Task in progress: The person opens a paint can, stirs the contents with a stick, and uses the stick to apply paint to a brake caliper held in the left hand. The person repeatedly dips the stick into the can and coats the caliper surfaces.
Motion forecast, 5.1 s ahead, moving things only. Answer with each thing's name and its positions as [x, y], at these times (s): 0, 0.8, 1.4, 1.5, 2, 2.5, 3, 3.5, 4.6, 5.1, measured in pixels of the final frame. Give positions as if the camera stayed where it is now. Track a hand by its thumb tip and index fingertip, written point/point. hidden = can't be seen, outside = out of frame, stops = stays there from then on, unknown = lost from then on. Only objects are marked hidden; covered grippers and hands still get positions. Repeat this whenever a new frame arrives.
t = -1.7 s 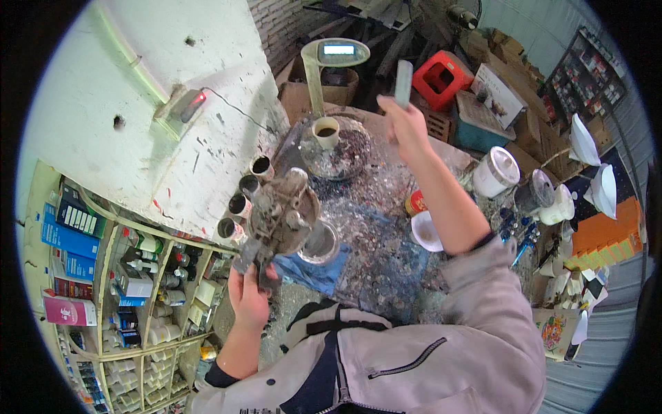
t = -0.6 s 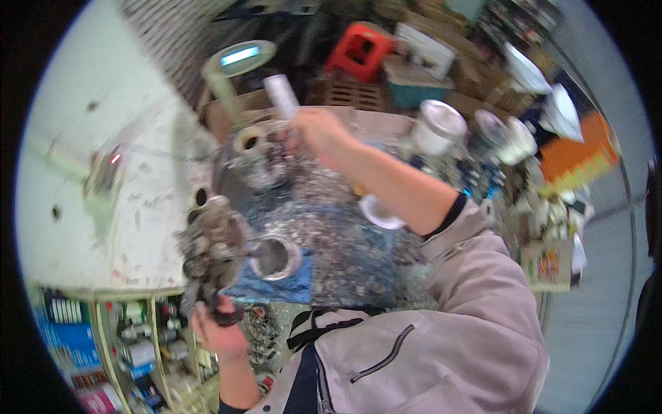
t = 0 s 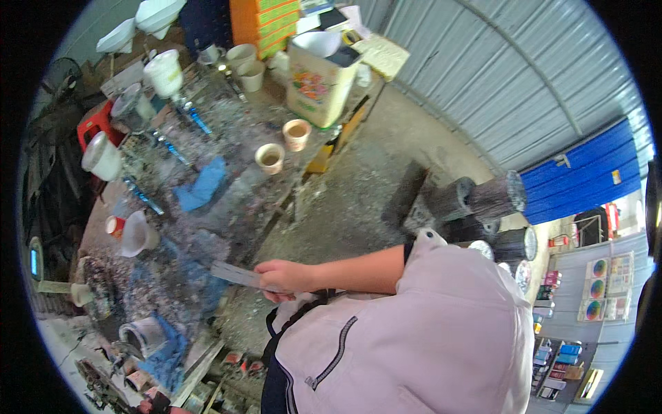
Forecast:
metal paint mixing lid with handle and paddle: [106, 389] [188, 373] hidden hidden hidden outside [125, 412] [78, 363] [70, 340] [72, 340]
flat metal stirring stick: [243, 276] [357, 193] [361, 190] [362, 191] [343, 216] [263, 315] [157, 308] [101, 330] [106, 313] [118, 305]
left hand: outside/[134, 402] [265, 374]/[255, 361] [332, 389]/[305, 382] outside/[302, 413] outside outside outside [96, 400]/[100, 395] [78, 362]/[85, 359] [78, 361]/[84, 356]
right hand: [260, 284]/[257, 288] [375, 194]/[370, 197] [376, 185]/[369, 190] [375, 187]/[369, 191] [357, 208]/[353, 213] [280, 300]/[271, 301] [176, 295]/[170, 294] [107, 315]/[99, 314] [116, 304]/[108, 302] [123, 301]/[120, 294]

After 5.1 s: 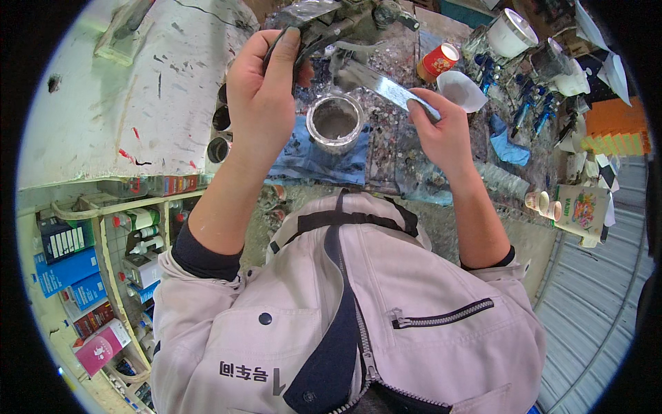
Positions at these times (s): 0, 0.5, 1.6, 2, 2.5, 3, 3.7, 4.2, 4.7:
metal paint mixing lid with handle and paddle: [341, 21] [323, 19] [255, 78] stops
flat metal stirring stick: [391, 91] [366, 110] outside outside outside outside outside outside outside
left hand: [292, 35]/[306, 47] [279, 39]/[294, 45] [207, 157]/[219, 145] [206, 159]/[222, 148] [203, 158]/[221, 146] [204, 157]/[222, 145] [205, 156]/[221, 143] [207, 154]/[218, 139] [209, 149]/[221, 137]
right hand: [412, 103]/[409, 93] [392, 122]/[387, 114] [346, 1]/outside [343, 2]/outside [346, 3]/outside [346, 6]/outside [344, 5]/outside [344, 4]/outside [350, 2]/outside

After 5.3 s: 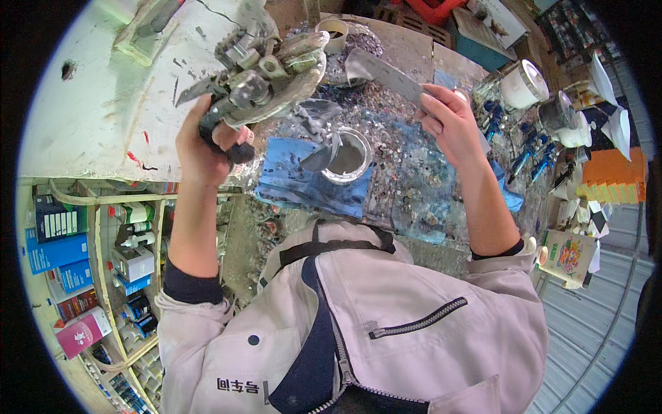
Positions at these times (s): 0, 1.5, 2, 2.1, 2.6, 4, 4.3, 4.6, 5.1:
metal paint mixing lid with handle and paddle: [267, 83] [294, 69] [309, 70] [316, 74] [331, 84] [231, 56] [226, 54] [231, 55] [260, 59]
flat metal stirring stick: [391, 78] [381, 83] [383, 96] [385, 105] [417, 102] [378, 125] [365, 129] [367, 126] [394, 129]
left hand: [201, 98]/[215, 124] [278, 45]/[290, 37] [288, 33]/[303, 27] [268, 31]/[291, 26] [279, 38]/[289, 40] [265, 91]/[252, 105] [260, 91]/[250, 99] [246, 94]/[255, 97] [261, 90]/[258, 101]
right hand: [424, 97]/[416, 87] [419, 79]/[406, 70] [423, 87]/[406, 77] [422, 90]/[405, 79] [429, 100]/[415, 89] [417, 147]/[401, 135] [402, 148]/[387, 137] [403, 144]/[387, 135] [433, 150]/[419, 138]

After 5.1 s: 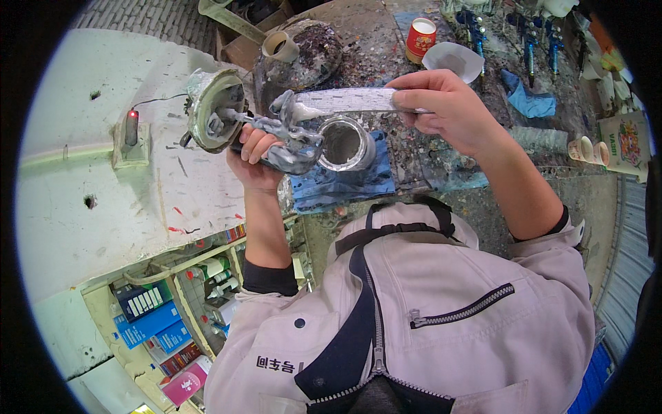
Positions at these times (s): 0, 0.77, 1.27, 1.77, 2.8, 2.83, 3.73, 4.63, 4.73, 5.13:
metal paint mixing lid with handle and paddle: [221, 112] [237, 94] [238, 77] [230, 77] [239, 81] [236, 82] [251, 146] [261, 142] stops
flat metal stirring stick: [350, 100] [369, 100] [379, 113] [381, 108] [365, 102] [366, 101] [274, 31] [279, 31] [279, 32] [269, 33]
left hand: [239, 132]/[240, 143] [232, 129]/[238, 135] [236, 119]/[239, 124] [221, 121]/[234, 128] [215, 139]/[236, 118] [213, 142]/[238, 126] [243, 202]/[270, 210] [248, 201]/[273, 203] stops
right hand: [398, 97]/[382, 93] [421, 106]/[406, 97] [413, 127]/[404, 119] [414, 122]/[406, 114] [406, 113]/[398, 105] [406, 112]/[398, 104] [295, 21]/[287, 16] [298, 22]/[291, 19] [296, 23]/[288, 21] [287, 20]/[280, 20]

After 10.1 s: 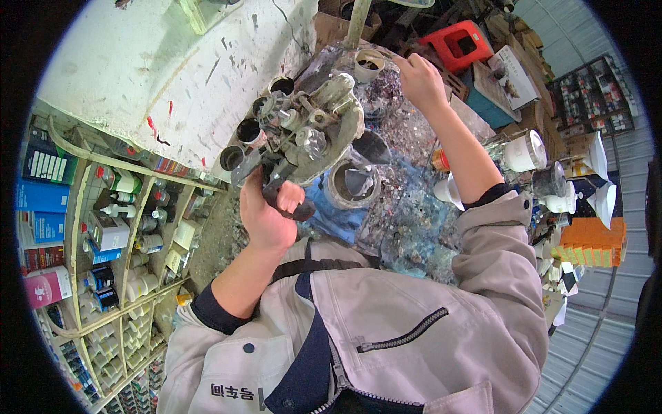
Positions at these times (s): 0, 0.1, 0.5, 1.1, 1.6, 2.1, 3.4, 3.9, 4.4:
metal paint mixing lid with handle and paddle: [310, 130] [311, 130] [311, 130] [312, 131] [312, 132] [313, 132] [277, 118] [277, 122] [264, 134]
flat metal stirring stick: [380, 51] [380, 51] [380, 50] [380, 51] [379, 50] [378, 51] [426, 100] [405, 172] [381, 175]
left hand: [249, 168]/[273, 193] [249, 168]/[272, 193] [250, 167]/[274, 192] [250, 168]/[275, 194] [252, 170]/[274, 190] [255, 172]/[275, 188] [228, 155]/[252, 180] [232, 152]/[254, 173] [228, 169]/[243, 196]
right hand: [402, 69]/[395, 59] [402, 70]/[395, 59] [404, 70]/[396, 59] [404, 73]/[397, 63] [405, 74]/[395, 62] [405, 71]/[396, 60] [454, 121]/[449, 114] [436, 188]/[434, 178] [418, 188]/[404, 176]

